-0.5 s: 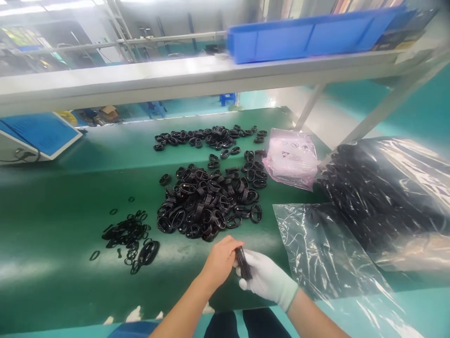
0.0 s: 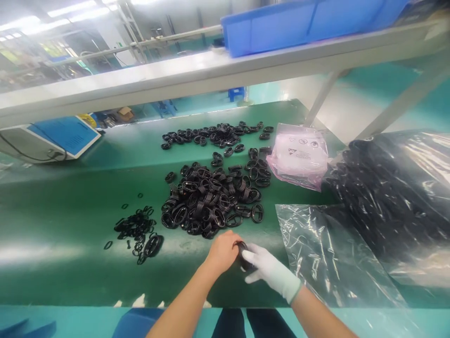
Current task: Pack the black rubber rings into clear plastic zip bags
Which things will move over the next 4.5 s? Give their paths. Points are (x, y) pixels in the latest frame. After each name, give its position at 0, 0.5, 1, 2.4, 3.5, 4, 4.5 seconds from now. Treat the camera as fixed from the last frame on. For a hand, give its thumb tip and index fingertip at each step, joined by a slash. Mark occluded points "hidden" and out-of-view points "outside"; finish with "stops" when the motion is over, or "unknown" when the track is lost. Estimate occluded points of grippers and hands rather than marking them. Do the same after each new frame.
first stack of black rings: (244, 256) (229, 253) (223, 260) stops
black ring bundle: (257, 213) (254, 210) (238, 239) (240, 253) (217, 254) stops
left hand: (231, 247)/(242, 245) (223, 248)/(227, 245) (225, 240)/(234, 225) (221, 253)/(227, 244) (214, 254)/(212, 253) (216, 257)/(217, 256) (212, 256)/(213, 260)
right hand: (247, 249)/(243, 247) (250, 218)/(257, 203) (231, 254)/(234, 228) (240, 251)/(232, 241) (212, 264)/(209, 248) (207, 268)/(205, 254) (209, 269)/(207, 256)

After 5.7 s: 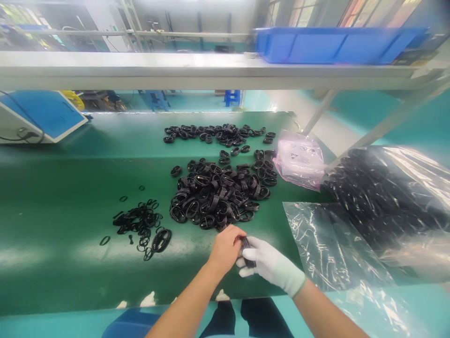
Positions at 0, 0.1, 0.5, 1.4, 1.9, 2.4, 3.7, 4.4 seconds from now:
first stack of black rings: (243, 250) (243, 250) (247, 246) (252, 242) stops
black ring bundle: (248, 252) (259, 243) (266, 240) hidden hidden hidden hidden hidden
left hand: (237, 241)/(246, 236) (236, 240)/(240, 232) (242, 261)/(249, 235) (251, 259)/(249, 231) (247, 250)/(248, 229) (247, 215)/(252, 218) (248, 260)/(243, 231) (246, 218)/(254, 208)
right hand: (249, 247)/(241, 243) (260, 241)/(253, 234) (264, 236)/(260, 231) (254, 240)/(252, 232) (251, 243)/(252, 233) (252, 244)/(252, 233) unknown

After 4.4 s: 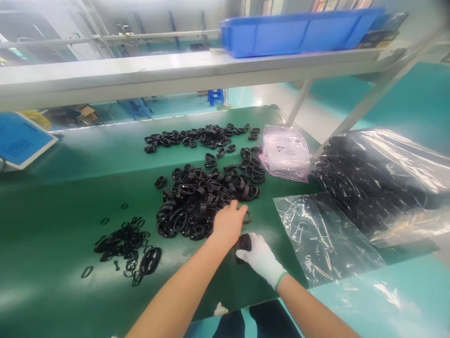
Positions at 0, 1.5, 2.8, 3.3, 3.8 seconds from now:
first stack of black rings: (243, 248) (238, 251) (235, 251) stops
left hand: (234, 225)/(242, 213) (229, 270)/(231, 242) (230, 260)/(223, 263) (227, 277)/(222, 245) (226, 271)/(225, 242)
right hand: (240, 253)/(244, 240) (235, 257)/(243, 241) (235, 256)/(245, 244) (228, 253)/(251, 236) (227, 259)/(250, 237)

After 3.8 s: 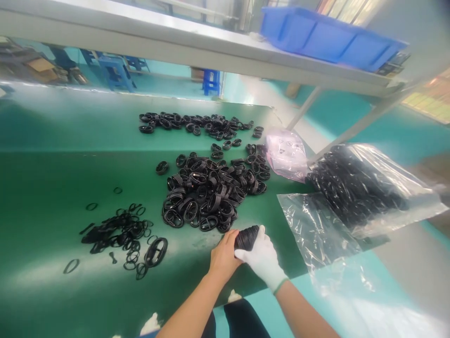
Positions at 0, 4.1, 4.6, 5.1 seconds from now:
clear plastic zip bag: (323, 235) (315, 232) (298, 225) (301, 227)
first stack of black rings: (246, 239) (291, 207) (281, 197) (287, 197)
right hand: (242, 247)/(262, 226) (294, 213)/(305, 197) (281, 201)/(297, 190) (286, 200)/(302, 193)

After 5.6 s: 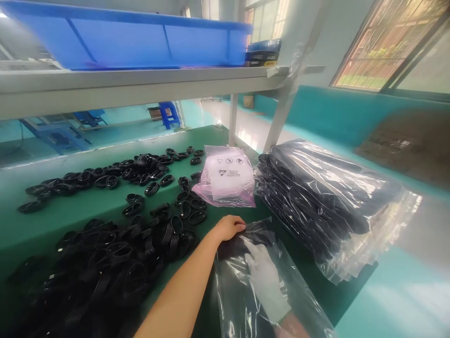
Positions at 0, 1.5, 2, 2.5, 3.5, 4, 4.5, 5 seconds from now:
clear plastic zip bag: (264, 286) (262, 283) (275, 294) stops
right hand: (250, 253)/(244, 240) (231, 269)/(224, 261) unknown

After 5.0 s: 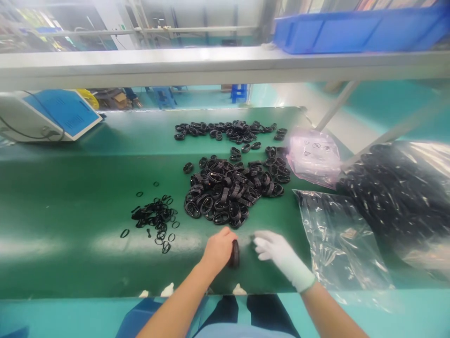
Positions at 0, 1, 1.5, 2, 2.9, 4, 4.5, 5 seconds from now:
second stack of black rings: (235, 253) (252, 243) (253, 242) (250, 243) (250, 241) (246, 241) stops
left hand: (229, 242)/(238, 242) (251, 258)/(251, 231) (240, 224)/(239, 218) (244, 256)/(242, 260) (234, 229)/(232, 228) (240, 260)/(240, 263) (222, 224)/(221, 216) (223, 258)/(224, 231)
right hand: (258, 238)/(254, 237) (258, 244)/(252, 237) (254, 246)/(251, 237) (255, 245)/(252, 235) (249, 244)/(253, 237) unknown

